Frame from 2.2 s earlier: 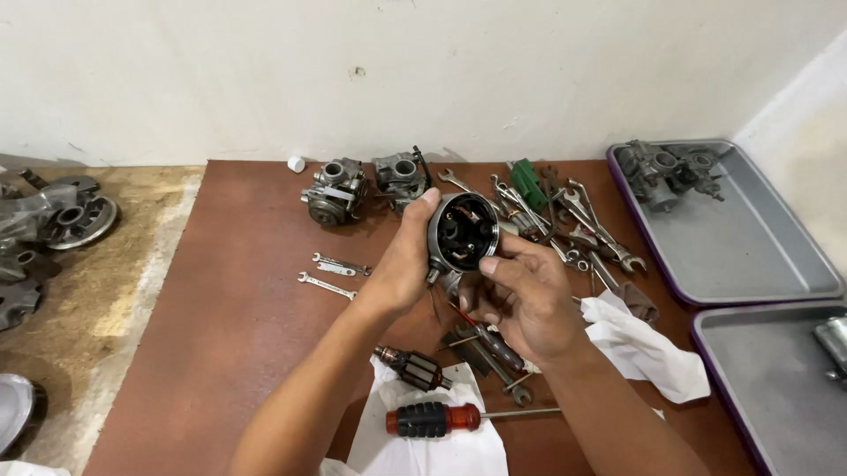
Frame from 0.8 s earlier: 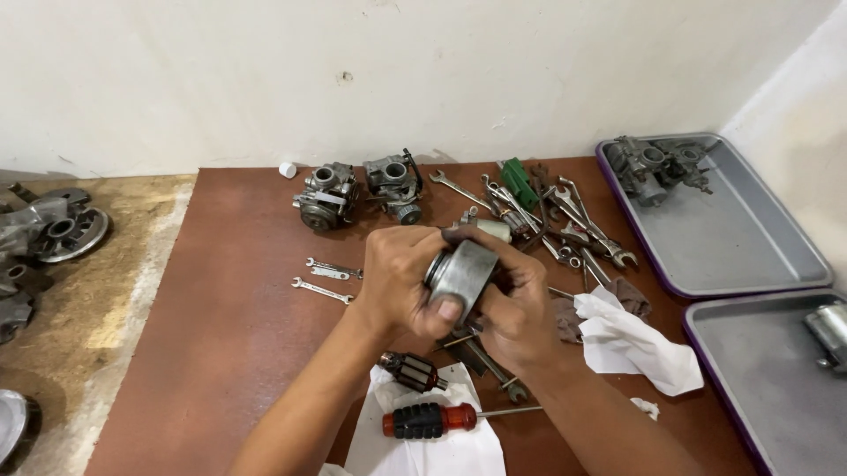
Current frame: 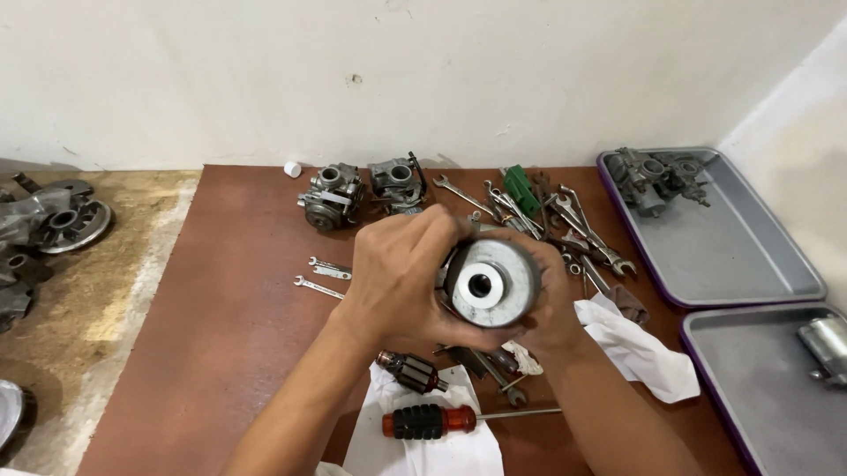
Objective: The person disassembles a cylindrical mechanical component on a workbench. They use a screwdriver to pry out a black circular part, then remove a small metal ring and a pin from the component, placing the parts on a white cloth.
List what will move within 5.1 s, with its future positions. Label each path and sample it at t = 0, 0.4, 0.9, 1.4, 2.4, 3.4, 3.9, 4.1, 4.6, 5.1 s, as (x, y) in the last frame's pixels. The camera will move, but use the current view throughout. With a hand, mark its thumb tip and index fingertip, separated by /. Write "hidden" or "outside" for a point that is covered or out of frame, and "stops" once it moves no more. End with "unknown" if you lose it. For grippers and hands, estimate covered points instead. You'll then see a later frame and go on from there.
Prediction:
round metal motor end cap with black brush holder: (491, 282) (437, 236) (425, 210) (428, 211) (461, 245) (469, 257) stops
left hand: (519, 317)/(465, 241) (411, 208)/(472, 219) (379, 166)/(430, 231) (383, 167)/(441, 236) (437, 189)/(473, 227) (455, 201)/(481, 248) (453, 201)/(479, 249) (449, 214)/(475, 261) (439, 208)/(479, 272) (444, 209)/(474, 263)
right hand: (506, 324)/(476, 240) (467, 251)/(455, 253) (460, 250)/(455, 250) (464, 255)/(457, 252) (482, 244)/(480, 240) (476, 250)/(485, 244) (472, 252)/(487, 243) (474, 250)/(488, 242) (478, 249)/(488, 264) (468, 248)/(483, 234)

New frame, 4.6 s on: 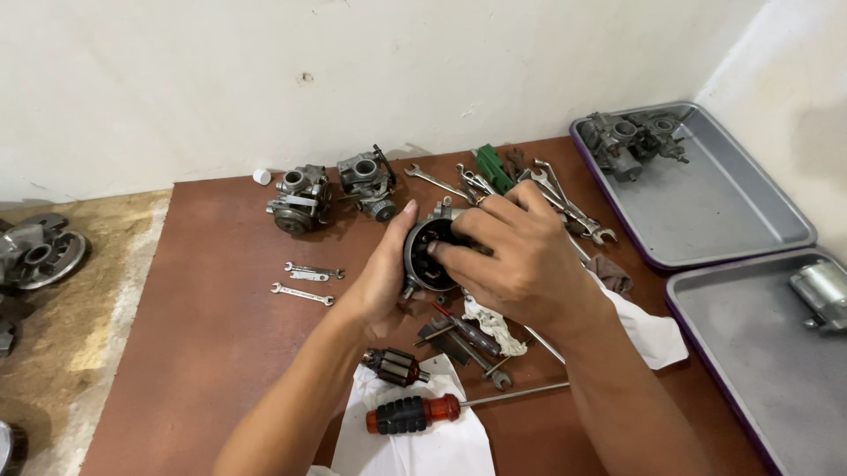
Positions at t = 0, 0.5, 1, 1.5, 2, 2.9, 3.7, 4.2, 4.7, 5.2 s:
left hand: (402, 204)/(452, 263) (407, 204)/(447, 255) (422, 210)/(449, 258) (400, 199)/(451, 274) (409, 202)/(456, 269) (408, 201)/(440, 274) (397, 193)/(432, 267) (406, 194)/(444, 266) (396, 200)/(454, 269) (399, 199)/(437, 270)
right hand: (439, 241)/(451, 255) (434, 241)/(446, 226) (437, 253)/(450, 226) (438, 241)/(446, 230) (437, 246)/(452, 221) (464, 249)/(453, 225) (460, 249)/(448, 244) (445, 254)/(455, 241) (451, 249)/(465, 242) (466, 249)/(460, 241)

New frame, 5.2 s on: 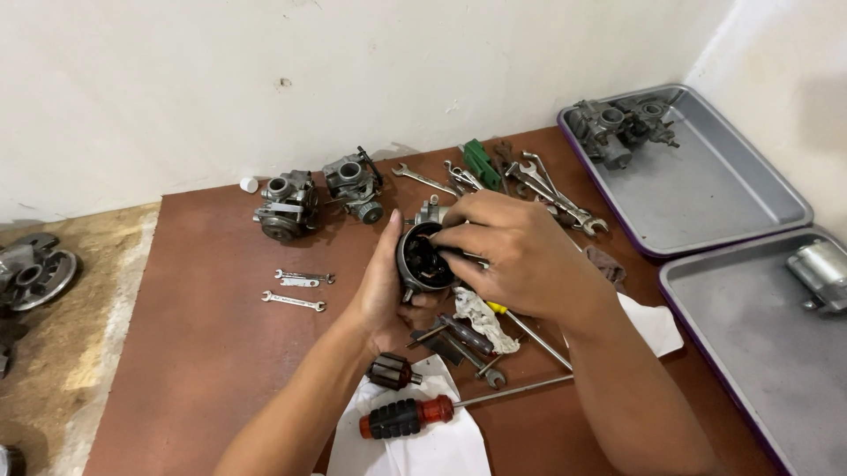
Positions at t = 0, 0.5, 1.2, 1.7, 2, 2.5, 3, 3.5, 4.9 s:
round metal motor end cap with black brush holder: (426, 257) (425, 253) (421, 255) (419, 255) (418, 253) (421, 257) (424, 259) (421, 258) (322, 337)
left hand: (384, 203)/(426, 272) (381, 203)/(423, 273) (375, 200)/(415, 273) (374, 194)/(411, 271) (372, 198)/(410, 272) (384, 197)/(422, 261) (388, 198)/(435, 259) (383, 199)/(424, 258) (292, 298)/(337, 326)
right hand: (451, 250)/(444, 242) (443, 246)/(445, 241) (424, 250)/(436, 246) (426, 250)/(433, 246) (429, 245)/(429, 247) (424, 250)/(430, 252) (433, 246)/(438, 216) (425, 251)/(429, 223) (409, 352)/(390, 323)

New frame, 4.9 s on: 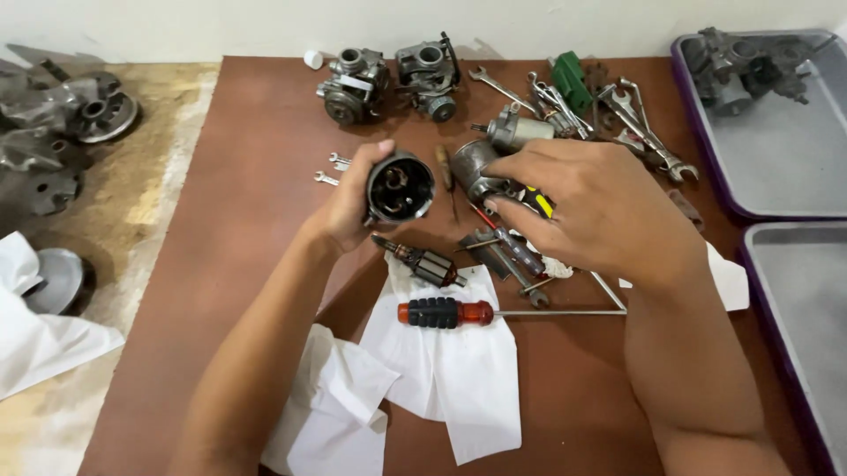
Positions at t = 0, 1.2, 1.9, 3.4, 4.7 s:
round metal motor end cap with black brush holder: (400, 189) (376, 230) (382, 230) (396, 239) (381, 216)
long screwdriver with red and black handle: (476, 313) (619, 197) (643, 295) (603, 282) (524, 141)
left hand: (380, 141)/(413, 184) (350, 192)/(391, 232) (357, 197)/(394, 244) (372, 204)/(413, 252) (347, 190)/(388, 237)
right hand: (504, 202)/(492, 169) (595, 220)/(577, 179) (663, 384)/(659, 331) (594, 342)/(611, 302) (543, 87)/(712, 9)

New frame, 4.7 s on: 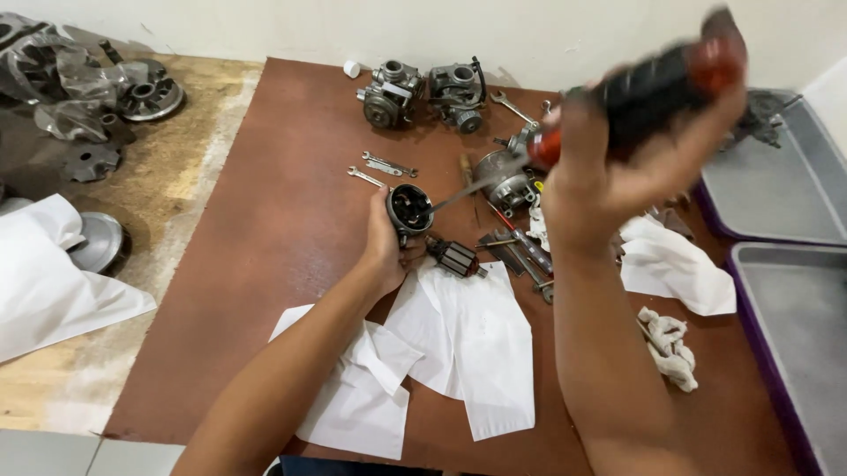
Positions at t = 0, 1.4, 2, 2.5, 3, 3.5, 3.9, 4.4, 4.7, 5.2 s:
round metal motor end cap with black brush holder: (409, 210) (393, 200) (396, 190) (392, 196) stops
long screwdriver with red and black handle: (552, 145) (565, 130) (563, 117) (558, 117) (555, 118) (556, 115) (558, 122) (558, 113) (558, 120) (558, 133)
left hand: (380, 184)/(413, 229) (368, 172)/(394, 202) (365, 173)/(402, 209) (362, 180)/(403, 198) (362, 178)/(400, 203) (363, 184)/(403, 198) (361, 183)/(398, 205) (361, 183)/(395, 206) (361, 182)/(398, 205) (365, 173)/(396, 210)
right hand: (588, 89)/(721, 37) (617, 87)/(676, 76) (616, 98)/(662, 52) (624, 84)/(669, 52) (627, 91)/(684, 38) (624, 87)/(663, 42) (631, 91)/(666, 57) (632, 83)/(663, 42) (640, 85)/(660, 50) (633, 96)/(655, 72)

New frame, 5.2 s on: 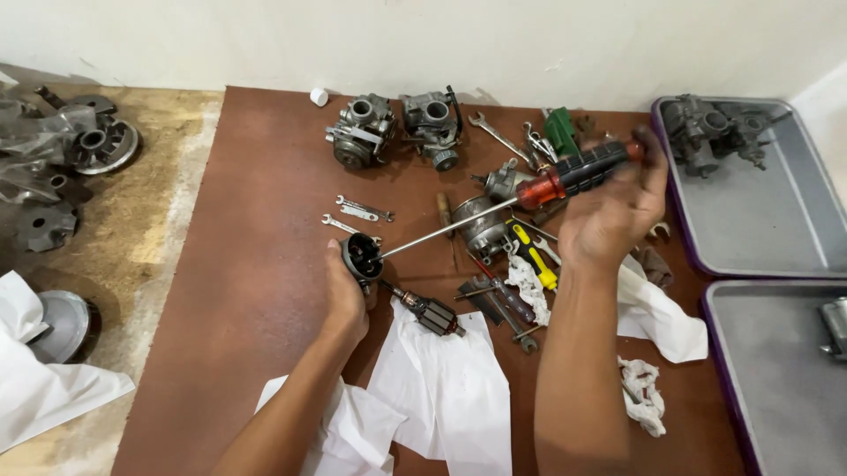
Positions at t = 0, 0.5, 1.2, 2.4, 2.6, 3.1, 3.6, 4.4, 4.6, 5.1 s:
right hand: (620, 157)/(645, 131) (621, 160)/(639, 123) (605, 165)/(641, 142) (623, 164)/(653, 133) (625, 163)/(650, 120) (625, 161)/(656, 120) (623, 167)/(656, 137) (616, 173)/(650, 128) (600, 165)/(656, 120) (594, 164)/(624, 124)

